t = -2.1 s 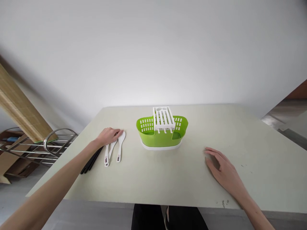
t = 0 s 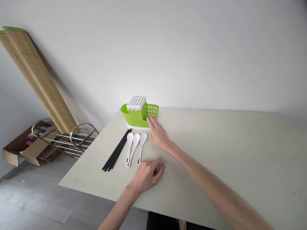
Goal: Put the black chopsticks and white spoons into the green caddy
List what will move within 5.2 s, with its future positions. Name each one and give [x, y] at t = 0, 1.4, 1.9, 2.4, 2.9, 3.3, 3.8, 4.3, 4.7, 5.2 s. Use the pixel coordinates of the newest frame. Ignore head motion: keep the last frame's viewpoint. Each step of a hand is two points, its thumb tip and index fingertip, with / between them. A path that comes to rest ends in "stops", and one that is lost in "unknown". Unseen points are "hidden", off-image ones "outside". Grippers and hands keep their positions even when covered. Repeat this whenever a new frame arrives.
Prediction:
green utensil caddy: [139, 115] [143, 113] [143, 113] [143, 113] [143, 113] [143, 113] [143, 113] [143, 113] [145, 112] [171, 116]
left hand: [162, 167]/[162, 170] [187, 145]/[186, 141] [186, 145]/[187, 141] [186, 146]/[187, 143] [186, 146]/[187, 144] [186, 146]/[187, 143] [178, 135]/[179, 132] [139, 100]/[132, 93] [141, 103]/[137, 100] [172, 106]/[168, 102]
right hand: [153, 132]/[146, 118] [191, 142]/[186, 138] [190, 141]/[185, 137] [190, 141]/[186, 139] [190, 141]/[187, 140] [190, 141]/[186, 140] [189, 141]/[185, 134] [190, 140]/[186, 134] [190, 141]/[185, 134] [189, 145]/[184, 142]

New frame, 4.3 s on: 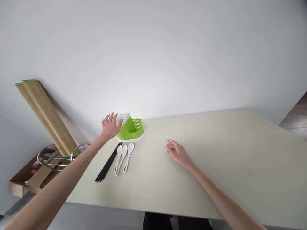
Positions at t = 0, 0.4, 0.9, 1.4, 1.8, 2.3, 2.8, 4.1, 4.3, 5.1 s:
green utensil caddy: [130, 129] [130, 128] [151, 128] [172, 129] stops
pair of black chopsticks: [108, 162] [108, 162] [108, 162] [108, 162] [108, 162] [108, 162] [108, 162] [108, 162] [113, 157] [154, 165]
pair of black chopsticks: [109, 162] [109, 162] [109, 162] [109, 162] [109, 162] [109, 162] [109, 162] [109, 162] [114, 157] [155, 166]
pair of black chopsticks: [111, 162] [111, 162] [111, 162] [111, 162] [111, 162] [111, 162] [111, 162] [111, 162] [115, 158] [157, 166]
white spoon: [129, 156] [129, 156] [129, 156] [129, 156] [129, 156] [129, 156] [134, 155] [199, 165] stops
white spoon: [122, 158] [122, 158] [122, 158] [122, 158] [122, 158] [124, 152] [130, 151] [194, 163] stops
white spoon: [118, 158] [118, 158] [118, 158] [118, 158] [118, 158] [119, 153] [127, 152] [188, 162] stops
left hand: [122, 120]/[118, 115] [125, 122]/[123, 119] [146, 121]/[146, 117] [140, 126]/[142, 121] [121, 150]/[121, 145] [130, 166]/[131, 152] [135, 167]/[136, 154] [150, 156]/[151, 147] [121, 156]/[121, 147] [161, 176]/[159, 158]
right hand: [167, 146]/[166, 141] [167, 146]/[165, 141] [166, 150]/[163, 148] [167, 151]/[167, 150] [178, 144]/[180, 134] [183, 142]/[182, 131] [185, 143]/[185, 130] [215, 144]/[216, 140] stops

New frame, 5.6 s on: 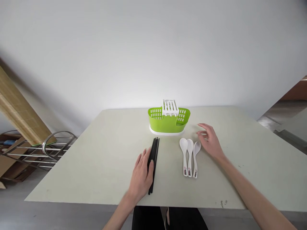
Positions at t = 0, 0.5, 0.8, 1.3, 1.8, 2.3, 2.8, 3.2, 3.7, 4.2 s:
green utensil caddy: [168, 120] [168, 120] [168, 120] [174, 120] [177, 122] stops
pair of black chopsticks: [152, 164] [153, 163] [154, 162] [154, 161] [149, 161] [146, 162] [139, 154] [136, 137] [136, 129] [151, 124]
left hand: [152, 163]/[152, 148] [151, 162]/[154, 150] [150, 162]/[153, 150] [149, 162]/[153, 150] [148, 161]/[151, 150] [148, 156]/[144, 155] [140, 154]/[140, 157] [136, 138]/[135, 139] [141, 134]/[136, 133] [153, 125]/[148, 127]
right hand: [199, 134]/[198, 126] [194, 132]/[188, 123] [192, 134]/[185, 123] [194, 131]/[189, 125] [199, 130]/[194, 127] [205, 129]/[202, 124] [205, 129]/[203, 124] [206, 129]/[203, 124] [205, 129]/[202, 124] [195, 136]/[191, 136]

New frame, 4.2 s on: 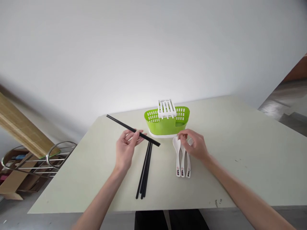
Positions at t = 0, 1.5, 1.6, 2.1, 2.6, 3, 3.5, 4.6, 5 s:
pair of black chopsticks: [133, 130] [146, 101] [148, 102] [156, 106] stops
pair of black chopsticks: [144, 168] [144, 168] [144, 168] [144, 168] [144, 168] [144, 168] [144, 168] [141, 169] [135, 169]
left hand: [136, 131]/[134, 133] [148, 100]/[145, 103] [152, 102]/[148, 105] [156, 106]/[155, 108] [157, 106]/[156, 108] [157, 107]/[155, 107] [144, 110]/[146, 110] [146, 157]/[142, 157] [140, 158]/[137, 160]
right hand: [183, 135]/[180, 137] [183, 131]/[179, 124] [183, 130]/[179, 124] [183, 129]/[181, 126] [183, 130]/[181, 126] [183, 131]/[181, 126] [183, 131]/[181, 126] [187, 129]/[185, 123] [186, 131]/[184, 126]

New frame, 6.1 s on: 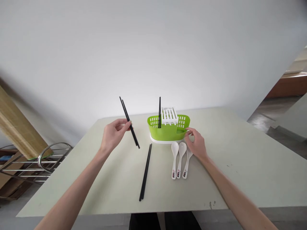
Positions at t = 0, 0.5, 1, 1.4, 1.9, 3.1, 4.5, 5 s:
pair of black chopsticks: [130, 123] [142, 100] [156, 137] [159, 138] [159, 136] [138, 99] [158, 114] [158, 114]
pair of black chopsticks: [146, 172] [146, 172] [146, 172] [146, 172] [146, 172] [146, 172] [146, 169] [132, 158]
left hand: [131, 125]/[129, 127] [146, 99]/[142, 99] [153, 134]/[151, 137] [157, 135]/[154, 138] [158, 134]/[155, 138] [141, 97]/[138, 100] [149, 161]/[145, 160] [133, 159]/[133, 163]
right hand: [186, 135]/[185, 129] [188, 131]/[188, 128] [180, 143]/[172, 141] [183, 144]/[172, 140] [182, 142]/[173, 140] [182, 139]/[176, 135] stops

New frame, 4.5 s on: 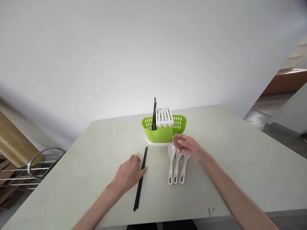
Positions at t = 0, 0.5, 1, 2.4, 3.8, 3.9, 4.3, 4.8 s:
pair of black chopsticks: [141, 178] [126, 165] [153, 141] [133, 104] [151, 117] stops
white spoon: [184, 166] [184, 166] [184, 166] [184, 166] [184, 166] [184, 166] [183, 163] [189, 162]
left hand: [145, 167]/[140, 166] [127, 166]/[127, 171] [153, 138]/[152, 141] [138, 106]/[134, 107] [126, 148]/[123, 152] [123, 154]/[120, 158] [123, 157]/[121, 163] [122, 159]/[122, 165]
right hand: [179, 142]/[173, 139] [178, 143]/[172, 140] [175, 152]/[165, 148] [175, 154]/[165, 148] [185, 145]/[180, 144] [190, 144]/[186, 144] [190, 148]/[191, 145] [194, 142]/[198, 147]

